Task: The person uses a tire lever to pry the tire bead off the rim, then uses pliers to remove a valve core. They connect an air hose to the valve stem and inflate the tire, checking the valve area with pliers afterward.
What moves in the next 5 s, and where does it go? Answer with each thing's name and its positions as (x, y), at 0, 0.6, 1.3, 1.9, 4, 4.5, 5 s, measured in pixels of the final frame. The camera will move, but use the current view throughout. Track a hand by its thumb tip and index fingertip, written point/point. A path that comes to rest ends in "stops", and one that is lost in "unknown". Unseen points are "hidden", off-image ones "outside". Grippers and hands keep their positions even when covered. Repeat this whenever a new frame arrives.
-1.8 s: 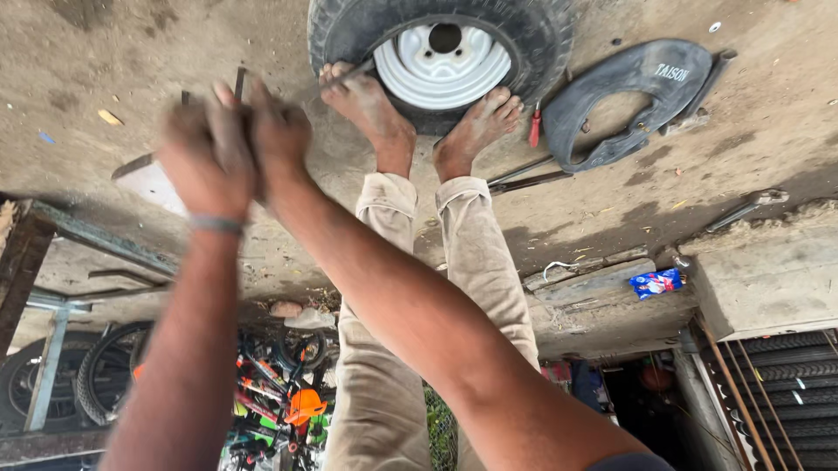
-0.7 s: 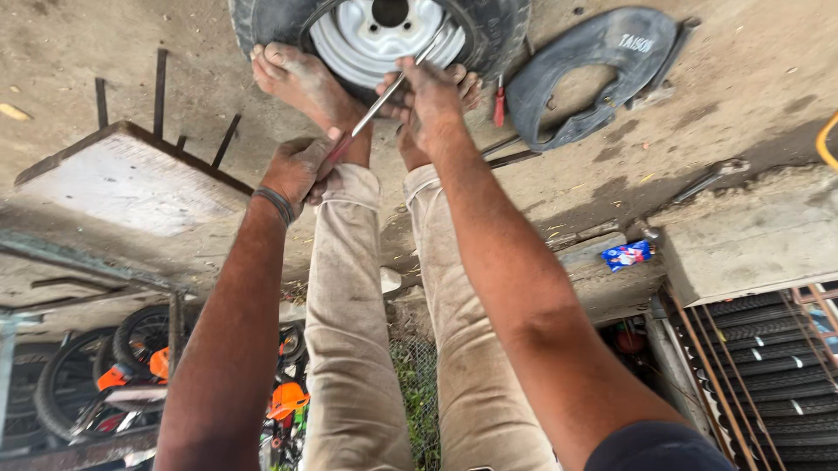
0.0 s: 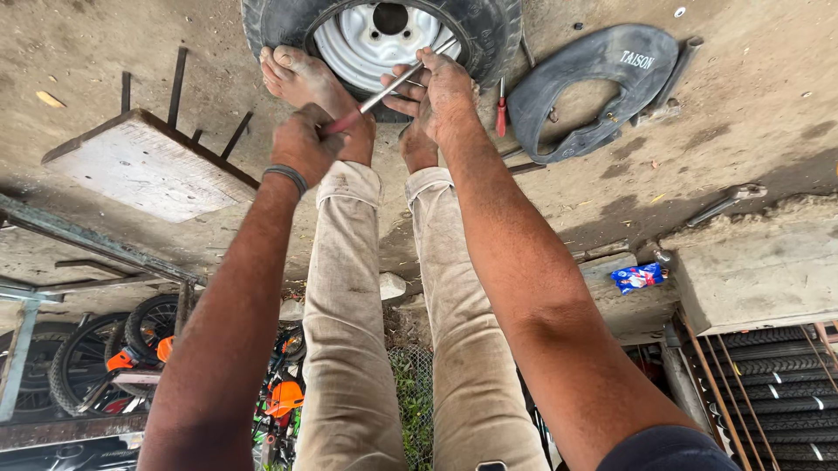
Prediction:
long red-handled tire lever: (382, 94) (491, 125) (523, 31) (422, 89) (241, 37) (307, 71) (354, 95)
left hand: (348, 141)/(334, 131) (542, 208)/(537, 195) (503, 116)/(504, 102) (387, 38)/(396, 46) (227, 12)/(176, 8) (322, 21)/(292, 10) (380, 39)/(384, 49)
right hand: (430, 54)/(419, 56) (464, 118)/(474, 109) (540, 26)/(538, 22) (450, 117)/(457, 114) (321, 73)/(308, 69) (304, 110)/(311, 118) (321, 133)/(334, 110)

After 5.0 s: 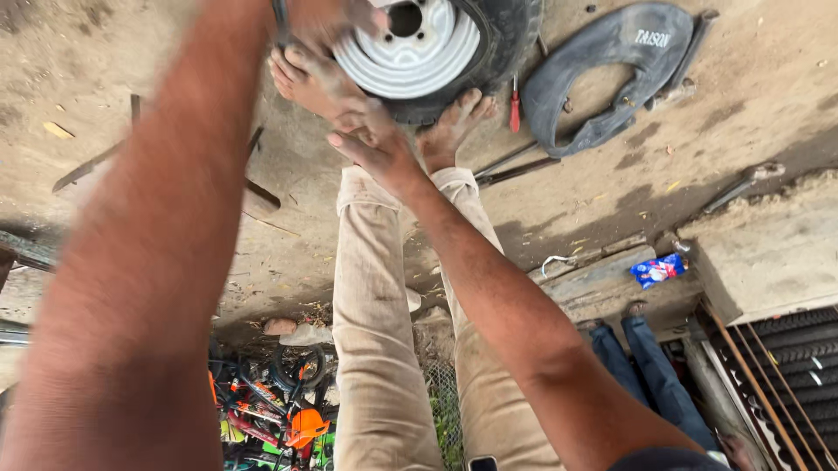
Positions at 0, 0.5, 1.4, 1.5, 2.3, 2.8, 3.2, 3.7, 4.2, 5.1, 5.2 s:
long red-handled tire lever: (364, 96) (399, 115) (390, 128) (385, 123) (386, 119) (387, 116) (418, 150) (405, 134) (407, 99) (402, 107) (398, 107)
left hand: (398, 25)/(400, 39) (394, 63)/(396, 67) (383, 35)/(357, 35) (382, 48)/(356, 50) unknown
right hand: (335, 138)/(345, 113) (418, 163)/(422, 171) (424, 141)/(383, 151) (413, 143)/(378, 148) outside (379, 148)/(368, 158) (405, 191)/(411, 207) (396, 196)/(390, 183) (416, 151)/(408, 156) (414, 136)/(403, 145) (420, 136)/(404, 144)

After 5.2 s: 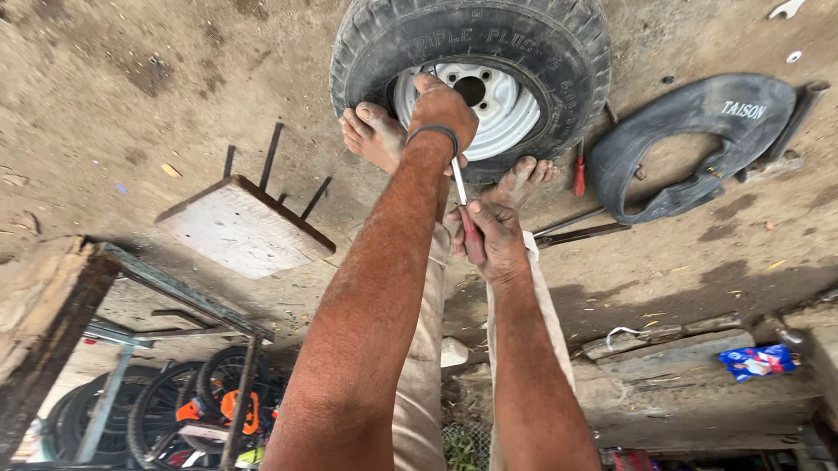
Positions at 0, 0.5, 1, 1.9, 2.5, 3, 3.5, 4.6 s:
long red-handled tire lever: (457, 173) (436, 148) (398, 105) (392, 9) (363, 22) (401, 118) (418, 162) (429, 162)
left hand: (458, 110)/(426, 95) (457, 171)/(436, 157) (412, 217)/(387, 143) outside outside outside (431, 134)/(418, 126) (451, 76)/(435, 64)
right hand: (475, 202)/(459, 209) (456, 195)/(435, 196) (405, 143)/(374, 138) outside (504, 166)/(500, 179) (463, 161)/(449, 185) (402, 212)/(404, 228) (430, 167)/(414, 176)

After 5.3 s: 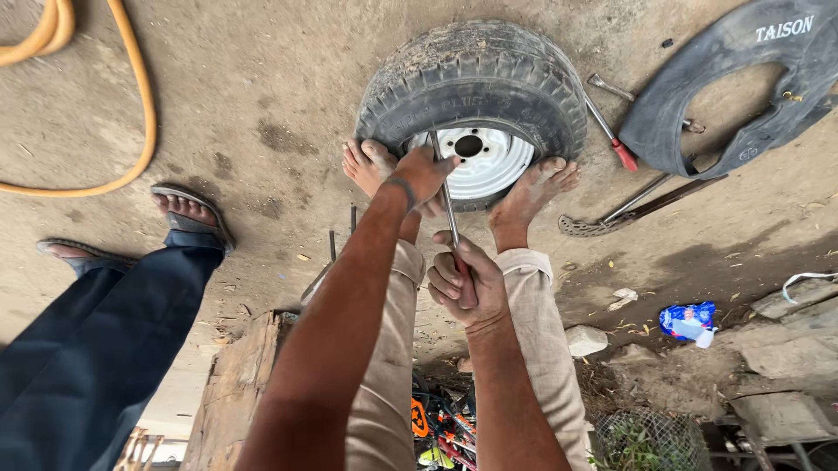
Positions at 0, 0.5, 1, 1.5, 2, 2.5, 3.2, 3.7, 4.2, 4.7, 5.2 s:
long red-handled tire lever: (449, 212) (400, 130) (437, 189) (462, 227) (456, 191) (455, 173) (463, 208) (472, 109) (564, 77) (578, 240) (556, 143)
left hand: (463, 158)/(448, 172) (371, 134)/(358, 114) outside (471, 184)/(458, 169) (472, 139)/(462, 138) (468, 152)/(442, 116) (484, 185)/(457, 177) (459, 90)/(423, 59) (696, 106)/(720, 76) (513, 360)/(521, 335) (533, 325)/(522, 312)
right hand: (465, 245)/(440, 243) (365, 111)/(348, 110) (504, 119)/(460, 140) (452, 247)/(453, 264) (455, 218)/(442, 242) (456, 213)/(443, 223) (483, 241)/(457, 231) (440, 62)/(394, 52) (550, 170)/(529, 173) (557, 257)/(556, 238) (605, 187)/(602, 169)

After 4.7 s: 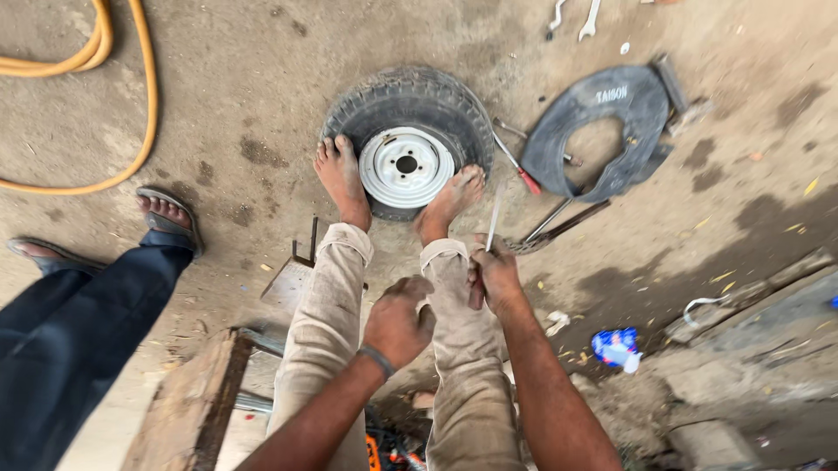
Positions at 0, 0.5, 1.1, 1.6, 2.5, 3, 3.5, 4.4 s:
long red-handled tire lever: (490, 238) (447, 157) (419, 148) (429, 146) (433, 146) (426, 146) (419, 151) (419, 213)
left hand: (430, 311)/(436, 292) (455, 302)/(448, 294) (457, 277)/(449, 270) (481, 236)/(470, 227) (494, 255)/(482, 248) (474, 277)/(463, 268) (472, 266)/(462, 259) (505, 316)/(493, 306)
right hand: (475, 250)/(474, 237) (492, 185)/(490, 172) (464, 156)/(463, 148) (476, 154)/(478, 144) (474, 164)/(483, 151) (464, 158)/(470, 152) (459, 156)/(461, 147) (426, 232)/(431, 225)

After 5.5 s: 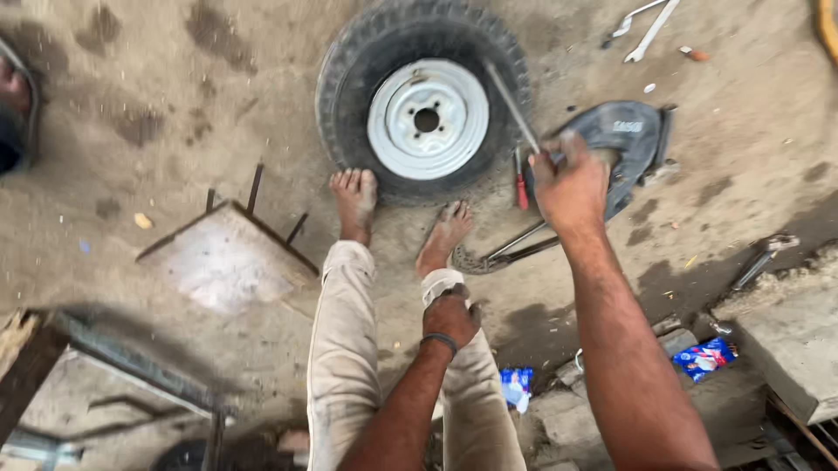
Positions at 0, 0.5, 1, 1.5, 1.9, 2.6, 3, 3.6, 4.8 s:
long red-handled tire lever: (520, 120) (494, 143) (516, 144) (558, 91) stops
small wooden stool with metal legs: (228, 256) (228, 256) (228, 256) (228, 256) (228, 256) (228, 256) (264, 267) (357, 301) (399, 285)
left hand: (479, 304)/(466, 293) (474, 305)/(462, 293) (475, 299)/(464, 290) (479, 267)/(468, 256) (431, 294)/(425, 288) (275, 244)/(239, 235) (288, 249)/(252, 219) (379, 293)/(365, 269) (417, 273)/(405, 263)
right hand: (537, 154)/(549, 145) (473, 188)/(484, 184) (515, 209)/(517, 206) (490, 181)/(489, 175) (455, 224)/(460, 222) (441, 343)/(443, 341) (430, 338)/(433, 344) (430, 316)/(429, 319) (464, 252)/(464, 253)

